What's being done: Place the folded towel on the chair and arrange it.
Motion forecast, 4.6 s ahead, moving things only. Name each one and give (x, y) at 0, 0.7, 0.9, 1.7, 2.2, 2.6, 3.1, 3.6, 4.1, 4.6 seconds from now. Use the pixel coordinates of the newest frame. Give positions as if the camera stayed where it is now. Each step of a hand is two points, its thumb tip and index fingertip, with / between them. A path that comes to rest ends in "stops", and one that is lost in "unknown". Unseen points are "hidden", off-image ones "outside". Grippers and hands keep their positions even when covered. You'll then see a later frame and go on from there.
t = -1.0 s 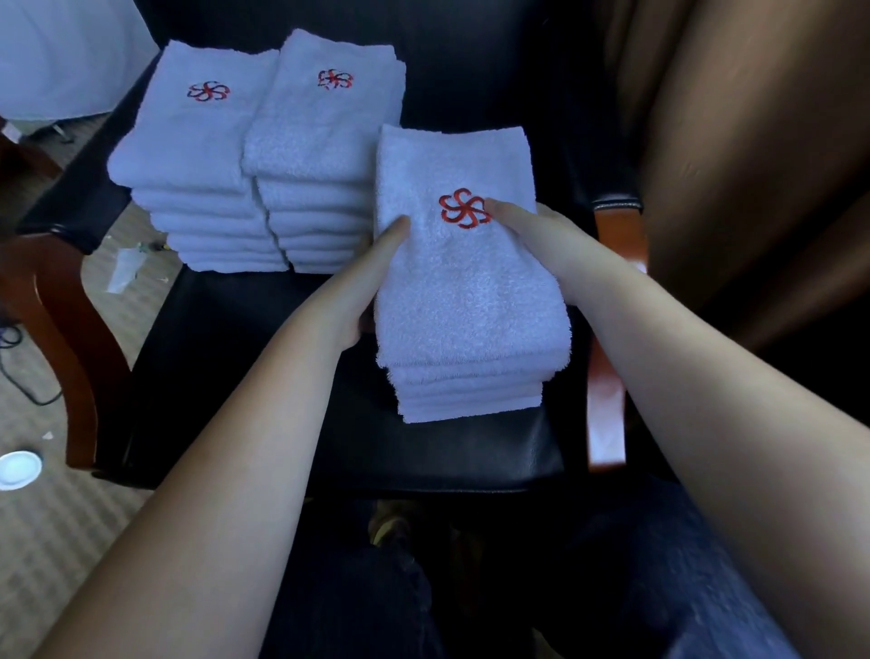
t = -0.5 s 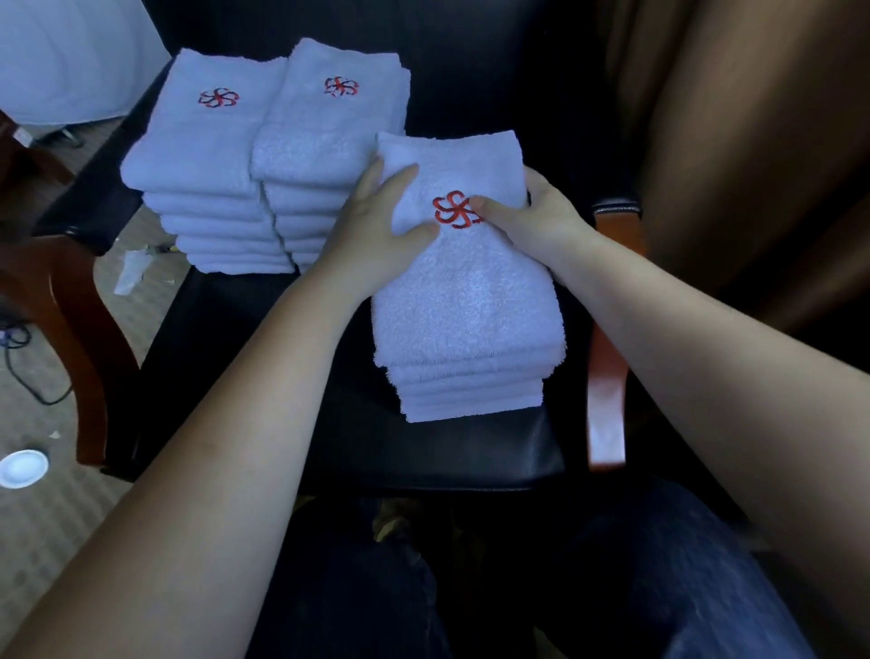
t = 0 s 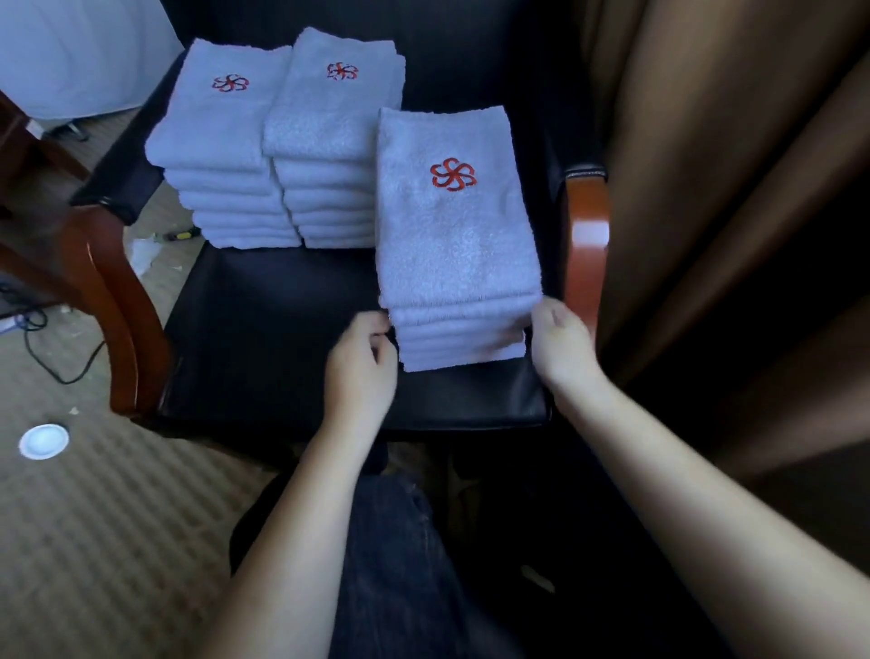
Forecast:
stack of folded white towels with red flower logo: (457, 238) (443, 239) (443, 237) (451, 237) (445, 239) (446, 237) (446, 235) (441, 240) stops
left hand: (378, 336)/(386, 319) (386, 363)/(384, 363) (383, 363)/(382, 362) (391, 363)/(384, 357) (384, 351)/(386, 348) (389, 354)/(375, 346) (390, 353)/(390, 351) (388, 342)/(380, 333) (373, 336)/(373, 333) (376, 336)/(375, 332)
right hand: (541, 307)/(519, 313) (493, 364)/(506, 351) (489, 356)/(502, 357) (506, 339)/(513, 343) (502, 348)/(506, 355) (491, 351)/(506, 344) (482, 349)/(493, 355) (508, 325)/(514, 312) (499, 326)/(508, 311) (508, 318)/(509, 321)

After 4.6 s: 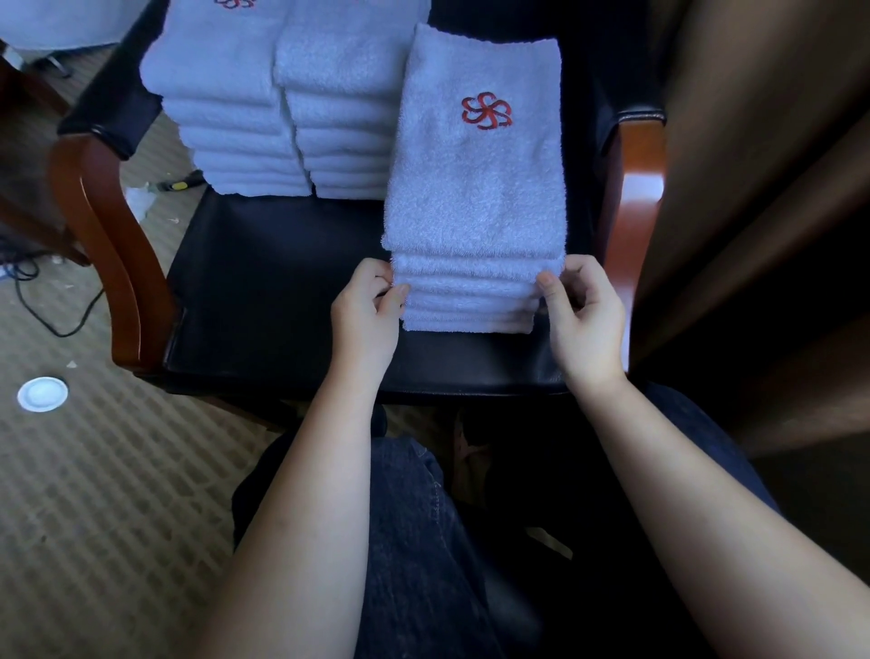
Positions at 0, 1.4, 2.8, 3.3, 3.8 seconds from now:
stack of folded white towels with red flower logo: (477, 183) (483, 186) (493, 168) (502, 103) (503, 74)
left hand: (400, 291)/(401, 286) (409, 330)/(407, 321) (444, 340)/(446, 309) (463, 261)/(451, 226) (465, 213)/(456, 184)
right hand: (546, 276)/(548, 279) (522, 342)/(525, 323) (491, 337)/(495, 304) (492, 264)/(500, 235) (493, 211)/(501, 189)

